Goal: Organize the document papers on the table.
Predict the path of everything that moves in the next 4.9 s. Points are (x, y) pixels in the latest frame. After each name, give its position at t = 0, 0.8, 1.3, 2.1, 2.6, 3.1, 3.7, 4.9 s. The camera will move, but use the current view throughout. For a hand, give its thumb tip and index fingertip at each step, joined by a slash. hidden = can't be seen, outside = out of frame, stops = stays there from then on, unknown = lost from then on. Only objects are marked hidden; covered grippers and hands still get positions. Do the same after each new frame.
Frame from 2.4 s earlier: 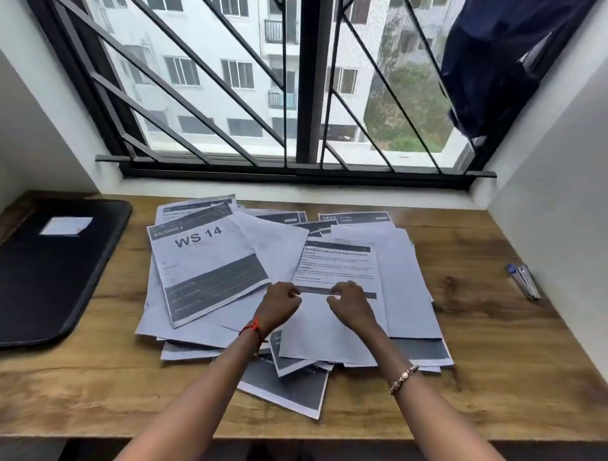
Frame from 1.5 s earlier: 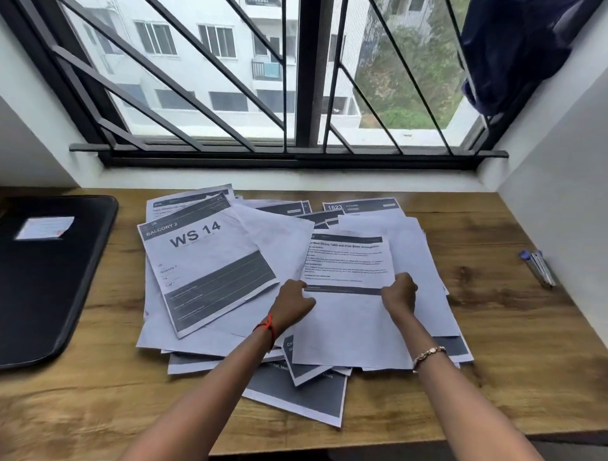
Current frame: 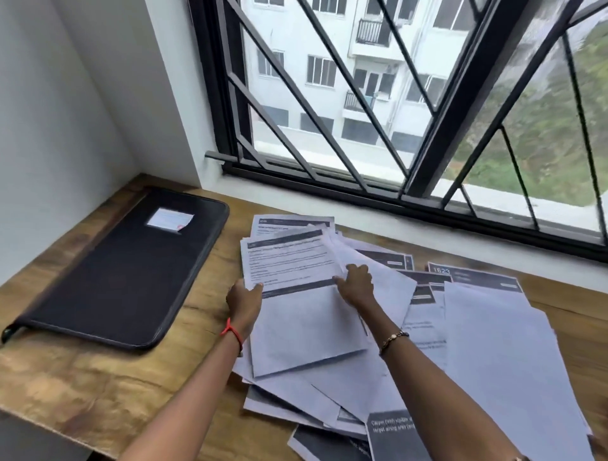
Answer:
printed sheet with half-blank page: (299, 299) (362, 295) (444, 335) (439, 288) (355, 321) (355, 323) (366, 332) hidden
WS 14 printed sheet: hidden hidden (321, 316) (346, 287) (299, 285) hidden hidden hidden
paper stack with 2641 top sheet: hidden hidden hidden hidden hidden hidden (495, 373) (395, 332)
left hand: (259, 283)/(257, 284) (315, 274)/(304, 268) (390, 376)/(364, 325) (323, 286)/(343, 283) (308, 291)/(307, 285) (311, 313)/(325, 299) (329, 314)/(328, 295) (346, 322)/(343, 307)
right hand: (335, 274)/(347, 268) (396, 294)/(397, 285) (489, 340)/(488, 322) (457, 310)/(454, 294) (393, 316)/(387, 301) (400, 301)/(415, 300) (528, 393)/(572, 409) (350, 340)/(349, 336)

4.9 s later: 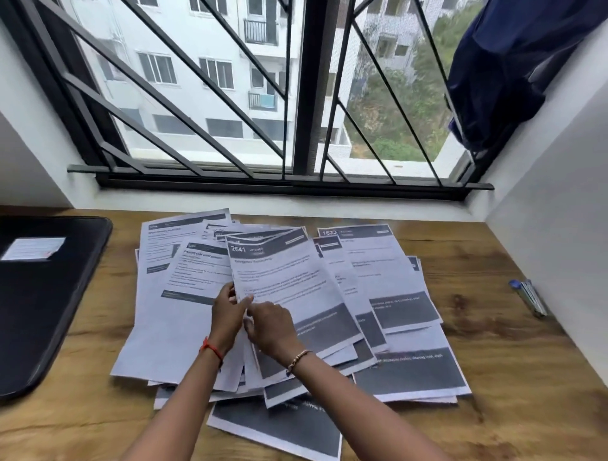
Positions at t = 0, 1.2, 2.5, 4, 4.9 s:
paper stack with 2641 top sheet: (293, 293) (319, 308) (286, 290) (263, 293) (270, 296)
printed sheet numbered 3562: hidden hidden hidden (182, 310) (187, 295)
left hand: (250, 298)/(246, 286) (279, 304)/(257, 280) (244, 281)/(242, 262) (192, 282)/(175, 279) (235, 301)/(233, 284)
right hand: (250, 310)/(252, 308) (342, 295)/(343, 292) (324, 276)/(324, 274) (298, 277)/(291, 270) (295, 280)/(322, 267)

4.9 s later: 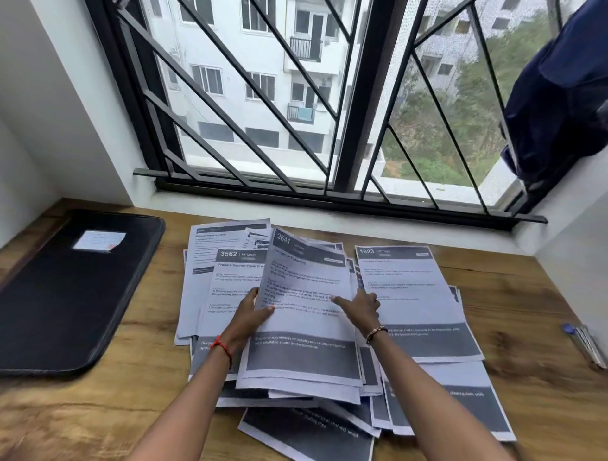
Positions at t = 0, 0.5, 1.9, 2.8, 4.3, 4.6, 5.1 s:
paper stack with 2641 top sheet: (304, 309) (270, 303) (274, 300) (281, 303) (283, 293) stops
printed sheet numbered 3562: (228, 299) (212, 282) hidden hidden hidden hidden hidden
left hand: (272, 311)/(270, 294) (236, 302)/(233, 292) (238, 291)/(232, 280) (253, 303)/(230, 283) (255, 285)/(238, 272) (257, 283)/(249, 267) (261, 285)/(255, 269)
right hand: (330, 296)/(357, 286) (303, 304)/(307, 287) (310, 295)/(316, 291) (306, 299)/(320, 290) (300, 292)/(333, 283) (302, 290)/(333, 280) (311, 292)/(316, 276)

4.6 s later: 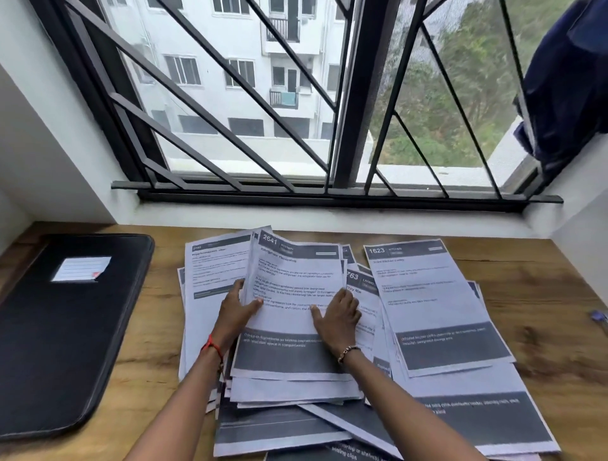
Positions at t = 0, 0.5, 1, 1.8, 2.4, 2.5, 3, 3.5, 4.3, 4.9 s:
paper stack with 2641 top sheet: (295, 306) (296, 308) (347, 300) (426, 298) (430, 296) (433, 294) (446, 316) (455, 360) (439, 369) (446, 344)
left hand: (265, 302)/(253, 283) (269, 304)/(260, 286) (315, 295)/(299, 280) (396, 293)/(368, 279) (395, 293)/(390, 266) (397, 289)/(394, 263) (392, 296)/(379, 278) (379, 322)/(352, 298) (408, 357)/(382, 312) (412, 320)/(388, 290)
right hand: (314, 302)/(345, 288) (324, 306)/(328, 287) (381, 298)/(382, 278) (446, 286)/(463, 264) (458, 279)/(456, 269) (463, 277)/(457, 266) (483, 300)/(479, 287) (491, 340)/(487, 322) (466, 350)/(468, 337) (488, 339)/(483, 321)

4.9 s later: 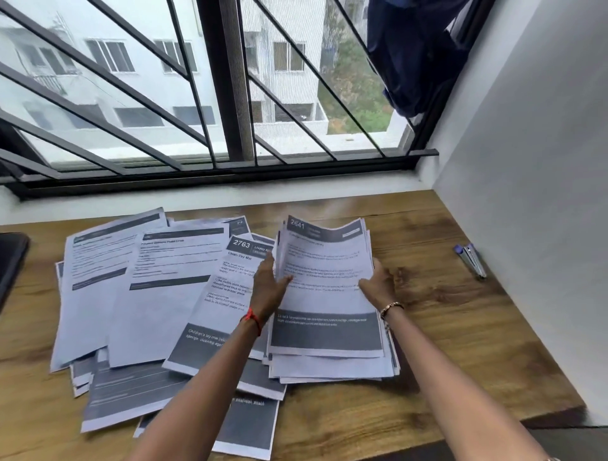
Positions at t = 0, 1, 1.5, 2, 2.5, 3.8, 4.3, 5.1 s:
paper stack with 2641 top sheet: (325, 293) (297, 294) (265, 306) (254, 305) (195, 287) (115, 285) (108, 289) (163, 285)
left hand: (292, 276)/(273, 252) (269, 278)/(267, 259) (226, 287)/(214, 283) (219, 299)/(219, 280) (151, 291)/(149, 272) (63, 295)/(70, 288) (54, 298)/(58, 298) (100, 296)/(91, 291)
right hand: (359, 282)/(360, 267) (331, 281)/(334, 283) (292, 300)/(324, 290) (286, 296)/(295, 296) (235, 277)/(246, 269) (157, 260)/(156, 244) (145, 270)/(159, 240) (193, 255)/(207, 252)

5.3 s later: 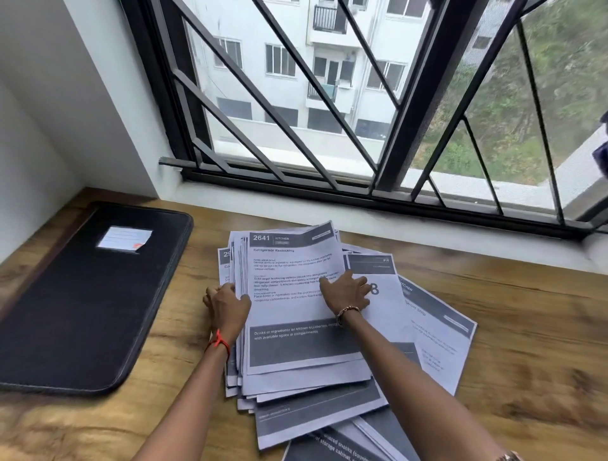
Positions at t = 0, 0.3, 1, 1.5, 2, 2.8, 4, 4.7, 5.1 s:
paper stack with 2641 top sheet: (296, 302) (287, 303) (321, 265) (357, 264) (350, 259) (349, 249) (340, 352) (323, 344) (315, 352)
left hand: (241, 297)/(234, 289) (238, 294)/(236, 298) (276, 257)/(265, 240) (309, 254)/(293, 225) (300, 245)/(280, 236) (303, 270)/(295, 259) (308, 355)/(298, 351) (288, 344)/(282, 340) (275, 347)/(269, 349)
right hand: (324, 278)/(346, 277) (318, 286)/(324, 279) (363, 272)/(365, 252) (407, 275)/(409, 251) (384, 263)/(388, 254) (381, 270)/(388, 287) (368, 347)/(377, 341) (359, 320)/(360, 310) (349, 331)/(386, 297)

